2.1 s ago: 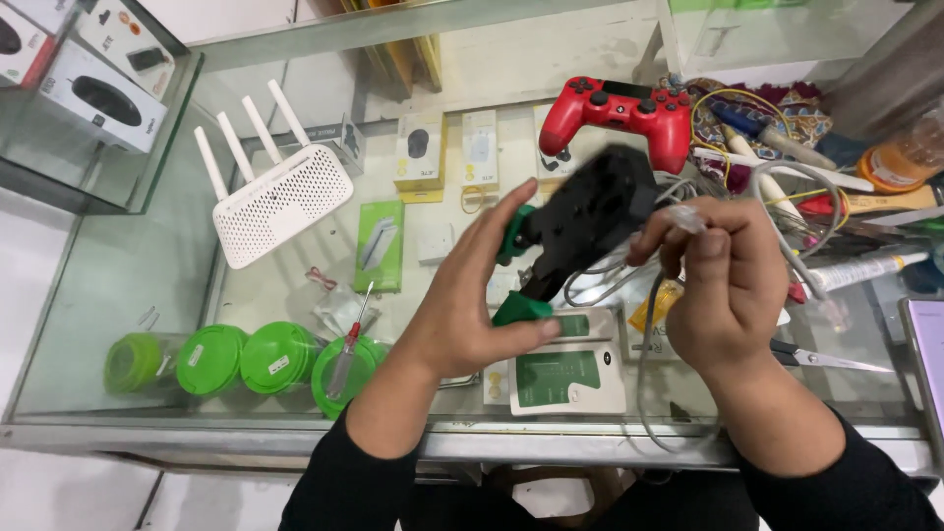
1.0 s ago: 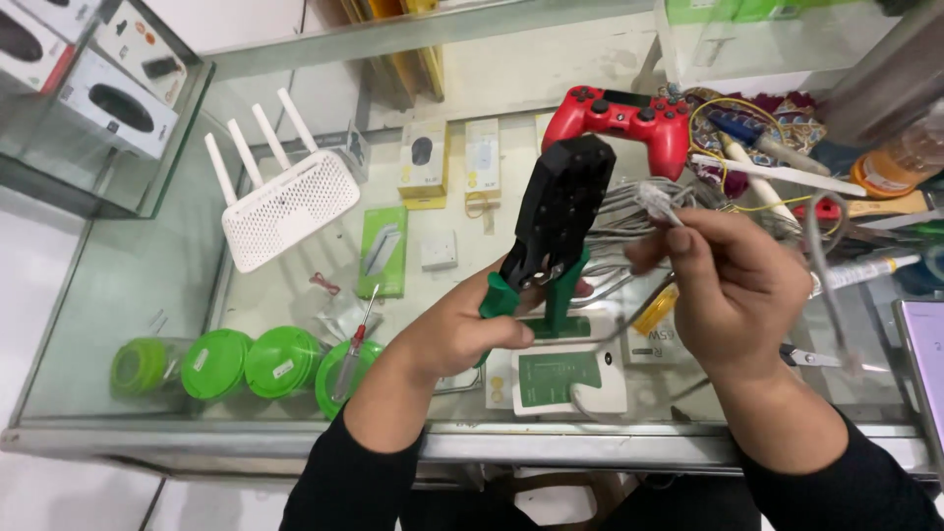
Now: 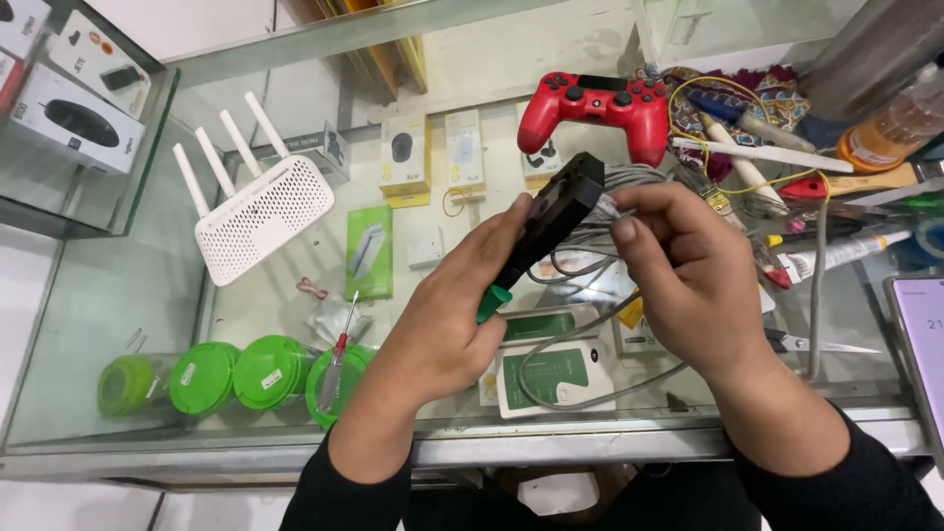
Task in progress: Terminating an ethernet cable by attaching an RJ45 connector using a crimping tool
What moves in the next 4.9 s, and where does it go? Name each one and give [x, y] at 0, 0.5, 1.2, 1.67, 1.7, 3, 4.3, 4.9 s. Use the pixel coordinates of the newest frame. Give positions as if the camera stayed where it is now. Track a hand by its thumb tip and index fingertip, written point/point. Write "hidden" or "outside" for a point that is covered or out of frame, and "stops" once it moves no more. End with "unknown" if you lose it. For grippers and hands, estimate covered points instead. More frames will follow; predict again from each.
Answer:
black crimping tool with green handles: [538, 240] [545, 246] [559, 247] [571, 251] [567, 251] [567, 257] [551, 265] [556, 260]
grey ethernet cable with clear RJ45 plugs: [619, 214] [626, 219] [625, 215] [638, 211] [634, 213] [629, 216] [629, 226] [610, 222]
white and green cable tester: [555, 364] [555, 364] [555, 364] [568, 381] [568, 384] [573, 399] stops
left hand: [484, 321]/[524, 204] [487, 333]/[535, 210] [494, 329]/[546, 217] [521, 341]/[555, 223] [518, 338]/[552, 223] [512, 350]/[553, 228] [507, 359]/[540, 239] [502, 350]/[544, 236]
right hand: [624, 224]/[615, 208] [627, 225]/[627, 203] [630, 217]/[628, 230] [636, 218]/[649, 209] [633, 219]/[653, 198] [626, 210]/[638, 213] [623, 228]/[642, 223] [606, 227]/[622, 237]

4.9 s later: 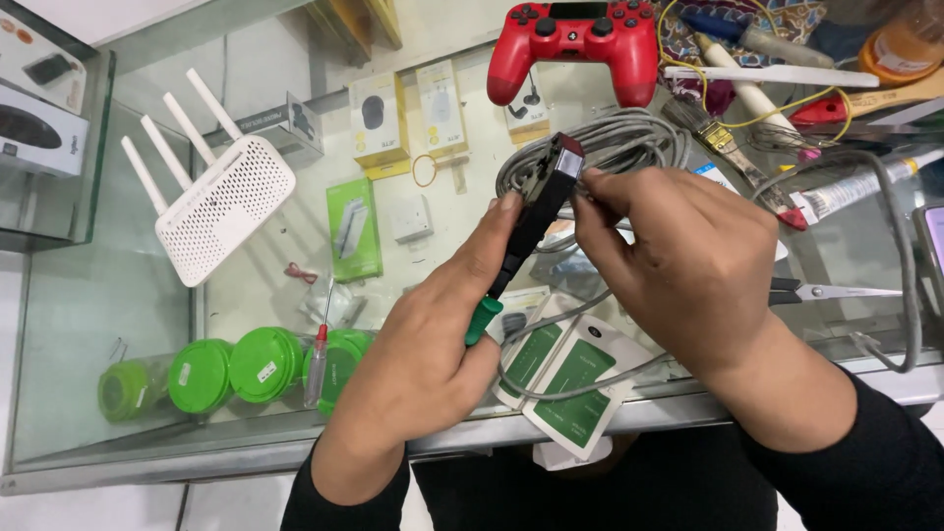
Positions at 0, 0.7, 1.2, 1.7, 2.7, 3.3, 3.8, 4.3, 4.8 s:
black crimping tool with green handles: [528, 233] [529, 224] [530, 247] [529, 250] [527, 232] [526, 234] [505, 234] [503, 231] [509, 224]
grey ethernet cable with clear RJ45 plugs: [586, 183] [586, 192] [593, 200] [592, 200] [594, 190] [602, 195] [583, 177] stops
left hand: [478, 339]/[510, 207] [469, 342]/[513, 214] [477, 354]/[515, 228] [493, 356]/[514, 218] [470, 329]/[508, 215] [485, 336]/[497, 187] [487, 321]/[526, 284] [515, 296]/[533, 249] [514, 307]/[517, 289]
right hand: [581, 189]/[600, 200] [581, 202]/[604, 202] [585, 208]/[619, 219] [584, 210]/[616, 211] [600, 194]/[605, 206] [619, 201]/[602, 212] [600, 192]/[592, 185] stops

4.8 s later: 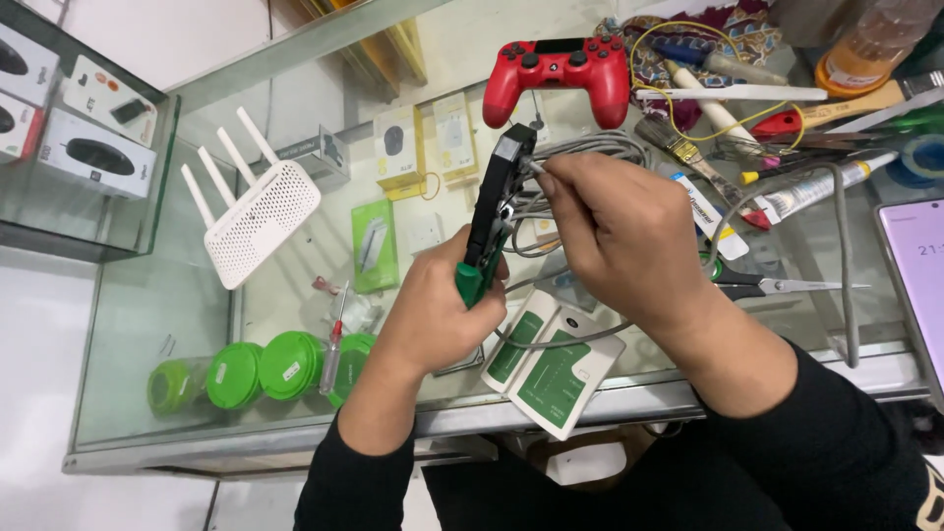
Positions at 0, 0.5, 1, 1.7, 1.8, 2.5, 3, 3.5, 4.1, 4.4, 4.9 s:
black crimping tool with green handles: [488, 218] [487, 218] [489, 204] [502, 182] [505, 181] [511, 185] [516, 188] [513, 195] [503, 194] [498, 198] [517, 189]
grey ethernet cable with clear RJ45 plugs: [537, 168] [534, 169] [542, 167] [576, 152] [580, 148] [586, 155] [592, 160] [590, 144] [581, 146] [583, 148] [600, 144]
left hand: [493, 290]/[496, 274] [503, 279]/[488, 267] [496, 275]/[484, 245] [482, 249]/[462, 219] [485, 255]/[471, 212] [485, 259]/[462, 219] [479, 267]/[468, 213] [484, 291]/[469, 178] [454, 281]/[466, 182] [438, 276]/[466, 183] [460, 264]/[475, 172]
right hand: [548, 179]/[547, 177] [545, 182]/[544, 179] [561, 176]/[548, 180] [601, 170]/[586, 191] [605, 163]/[588, 183] [586, 169]/[573, 187] [582, 172]/[569, 189] [577, 161]/[562, 179] [556, 174]/[550, 189] [556, 175]/[547, 190] [564, 167]/[551, 169]

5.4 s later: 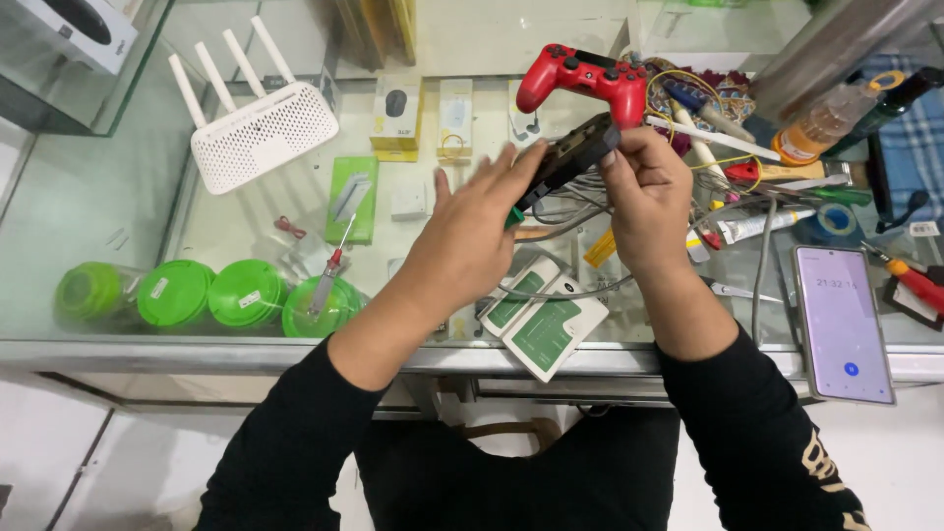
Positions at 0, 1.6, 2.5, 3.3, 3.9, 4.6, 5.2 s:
black crimping tool with green handles: [558, 167] [195, 275] [223, 271] stops
grey ethernet cable with clear RJ45 plugs: [614, 150] [639, 165] [597, 151] [608, 183] [609, 318] [529, 282] [537, 268]
left hand: [511, 228]/[544, 143] [200, 284]/[160, 259] [236, 291]/[217, 256] [408, 303]/[414, 278] [568, 334]/[570, 287] [490, 284]/[497, 250] [491, 270]/[497, 240]
right hand: [607, 150]/[600, 148] [677, 164]/[655, 152] [621, 157]/[602, 119] [751, 357]/[783, 324] [659, 294]/[632, 305] [537, 289]/[524, 274] [544, 265]/[537, 254]

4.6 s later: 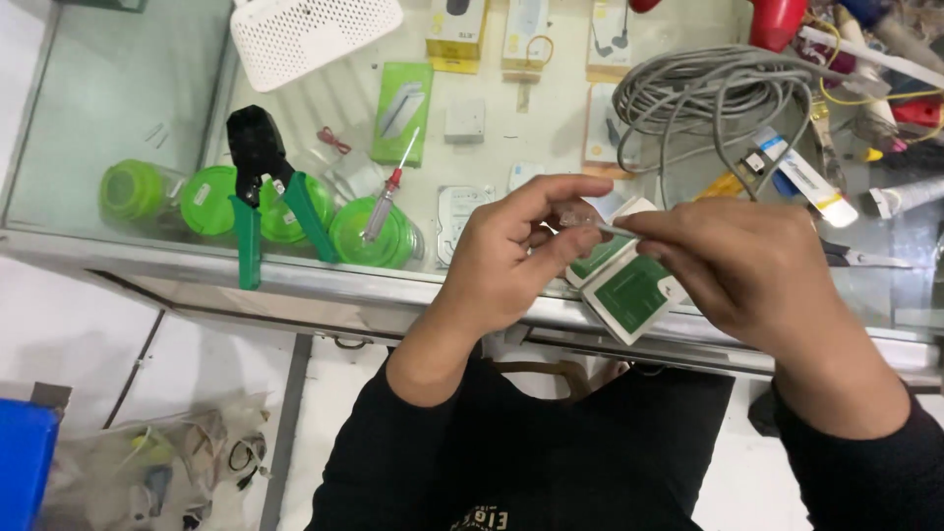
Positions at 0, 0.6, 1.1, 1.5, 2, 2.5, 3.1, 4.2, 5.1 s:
grey ethernet cable with clear RJ45 plugs: [612, 230] [626, 215] [624, 235] [624, 245] [645, 170] [661, 149] [662, 187] [604, 159] [636, 167]
left hand: [593, 234]/[605, 190] [598, 216]/[606, 178] [606, 232]/[612, 204] [609, 249]/[615, 222] [617, 179]/[630, 115] [646, 142]/[666, 97] [645, 142]/[661, 109] [640, 132]/[628, 136] [638, 124]/[645, 117]
right hand: [645, 244]/[631, 224] [660, 215]/[650, 199] [670, 223]/[651, 214] [663, 223]/[649, 219] [673, 172]/[673, 163] [684, 133]/[704, 94] [710, 142]/[693, 133] [698, 103]/[689, 101] [672, 125]/[672, 111]

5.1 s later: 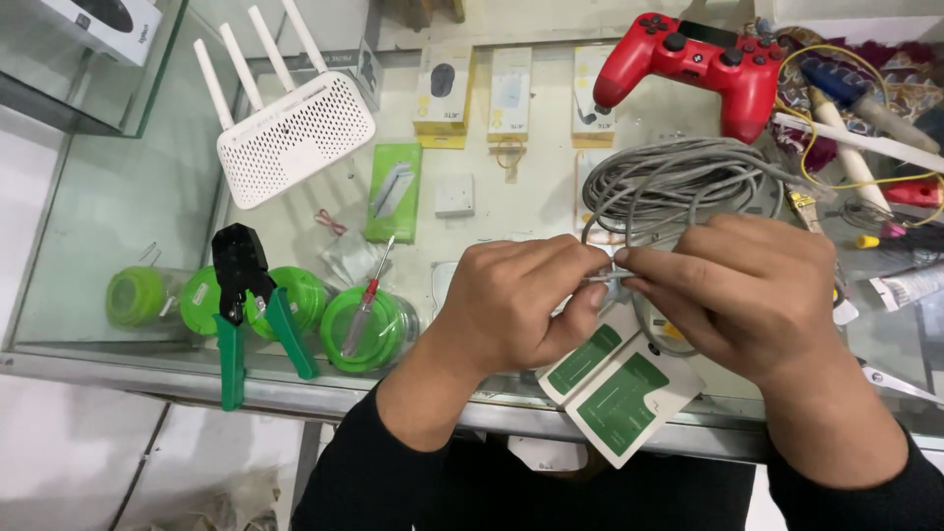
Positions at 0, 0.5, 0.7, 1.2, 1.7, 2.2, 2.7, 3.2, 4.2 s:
grey ethernet cable with clear RJ45 plugs: [615, 274] [624, 281] [624, 288] [628, 294] [623, 282] [615, 270] [619, 286] [617, 278] [602, 274]
left hand: [591, 280]/[602, 263] [617, 286]/[608, 268] [623, 293]/[606, 279] [631, 300]/[610, 284] [623, 286]/[588, 296] [612, 284]/[580, 273] [610, 300]/[597, 256] [609, 284]/[577, 268] [605, 290]/[581, 271]
right hand: [631, 273]/[631, 256] [661, 283]/[639, 272] [667, 286]/[640, 275] [667, 291]/[644, 286] [644, 281]/[638, 274] [633, 267]/[623, 264] [642, 282]/[646, 301] [631, 276]/[641, 296] [620, 281]/[631, 298]

